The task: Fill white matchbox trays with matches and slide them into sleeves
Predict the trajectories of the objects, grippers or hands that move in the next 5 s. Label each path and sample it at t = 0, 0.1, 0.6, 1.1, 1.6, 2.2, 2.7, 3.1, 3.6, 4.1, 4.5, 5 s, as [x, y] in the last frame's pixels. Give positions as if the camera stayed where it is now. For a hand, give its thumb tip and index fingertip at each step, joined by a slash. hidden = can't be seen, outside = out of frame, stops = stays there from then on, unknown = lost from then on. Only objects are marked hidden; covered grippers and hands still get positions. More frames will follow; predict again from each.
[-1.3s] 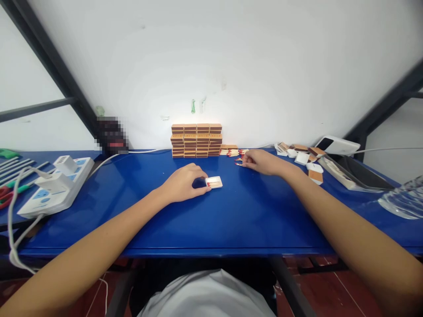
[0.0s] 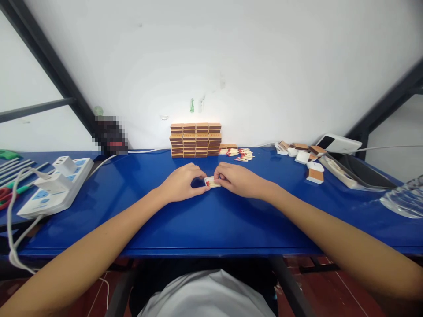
red-tipped wooden matches: hidden hidden [240, 160] [239, 161] [238, 162] [225, 169] [211, 180] stops
right hand: [217, 179]/[217, 183] [217, 178]/[217, 181] [245, 161]/[247, 164] [241, 160]/[242, 162] [237, 161]/[240, 164] [224, 167]/[228, 170] [212, 181]/[215, 182] [218, 179]/[218, 180] [218, 178]/[217, 179] [218, 177]/[224, 175] [219, 178]/[225, 176] [218, 179]/[221, 177]

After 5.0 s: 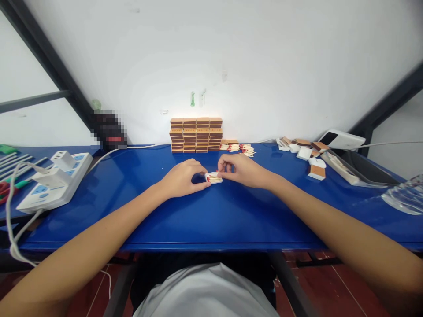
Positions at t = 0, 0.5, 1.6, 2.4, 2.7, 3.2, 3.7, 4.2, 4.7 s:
red-tipped wooden matches: hidden hidden [242, 157] [214, 177] [213, 177] [212, 178] [212, 178] [212, 177] hidden
right hand: [218, 175]/[221, 173] [216, 171]/[221, 171] [240, 156]/[245, 159] [221, 174]/[221, 177] [216, 176]/[219, 178] [216, 177]/[218, 179] [216, 179]/[218, 181] [216, 175]/[218, 177] [248, 155]/[249, 157]

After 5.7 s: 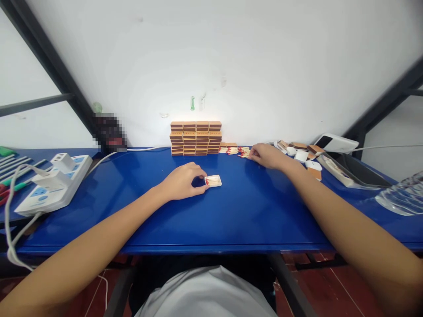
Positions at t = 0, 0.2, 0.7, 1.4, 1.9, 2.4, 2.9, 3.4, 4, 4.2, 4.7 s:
red-tipped wooden matches: [244, 157] [244, 157] [241, 157] [241, 159] [226, 166] [212, 179] [213, 180] [211, 181] hidden hidden hidden
red-tipped wooden matches: hidden hidden hidden hidden hidden hidden hidden hidden [249, 156] [245, 158] [228, 161]
right hand: [249, 157]/[252, 159] [250, 157]/[254, 160] [242, 157]/[245, 159] [243, 159]/[246, 162] [228, 164]/[231, 168] [216, 177]/[218, 179] [217, 177]/[218, 180] [217, 179]/[217, 181] [249, 157]/[252, 159] [244, 159]/[250, 161] [230, 162]/[233, 164]

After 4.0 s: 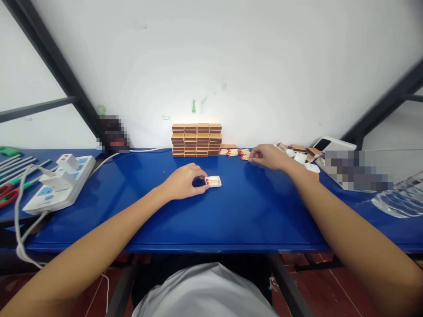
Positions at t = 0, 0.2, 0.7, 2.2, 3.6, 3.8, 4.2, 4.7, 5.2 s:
red-tipped wooden matches: [247, 158] [244, 160] [227, 164] hidden hidden hidden hidden hidden hidden
right hand: [248, 159]/[250, 161] [242, 161]/[249, 163] [229, 164]/[232, 167] [246, 160]/[249, 163] [248, 159]/[245, 160] [248, 158]/[245, 160] [246, 160]/[249, 162] stops

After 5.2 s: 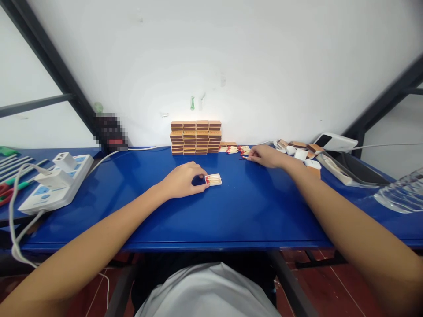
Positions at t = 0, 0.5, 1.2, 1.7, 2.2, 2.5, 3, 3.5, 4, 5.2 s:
red-tipped wooden matches: [245, 158] [243, 158] [235, 158] [213, 179] [212, 178] hidden hidden hidden hidden hidden
red-tipped wooden matches: hidden hidden hidden hidden hidden hidden [246, 156] [245, 157] [238, 159] hidden
right hand: [247, 158]/[251, 161] [243, 157]/[248, 159] [234, 157]/[239, 161] [217, 176]/[219, 178] [216, 176]/[217, 178] [240, 157]/[240, 158] [246, 156]/[245, 157] [244, 156]/[248, 159] [233, 159]/[241, 161] [227, 159]/[234, 164]

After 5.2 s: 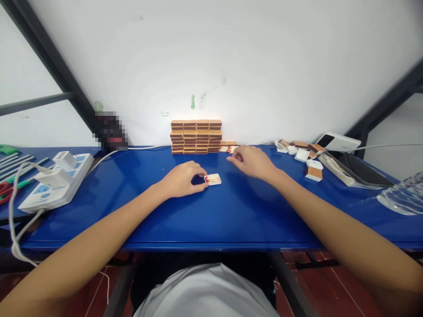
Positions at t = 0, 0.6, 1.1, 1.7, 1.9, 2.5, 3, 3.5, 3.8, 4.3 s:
red-tipped wooden match: hidden [244, 162] [245, 162] [245, 162] [245, 162] [243, 162] [235, 161] [230, 161] [212, 177] hidden
right hand: [228, 159]/[235, 164] [241, 161]/[248, 165] [249, 155]/[251, 156] [241, 157]/[254, 162] [245, 158]/[254, 162] [243, 163]/[248, 166] [234, 161]/[239, 164] [231, 161]/[235, 164] [214, 175]/[217, 177] [247, 154]/[246, 154]

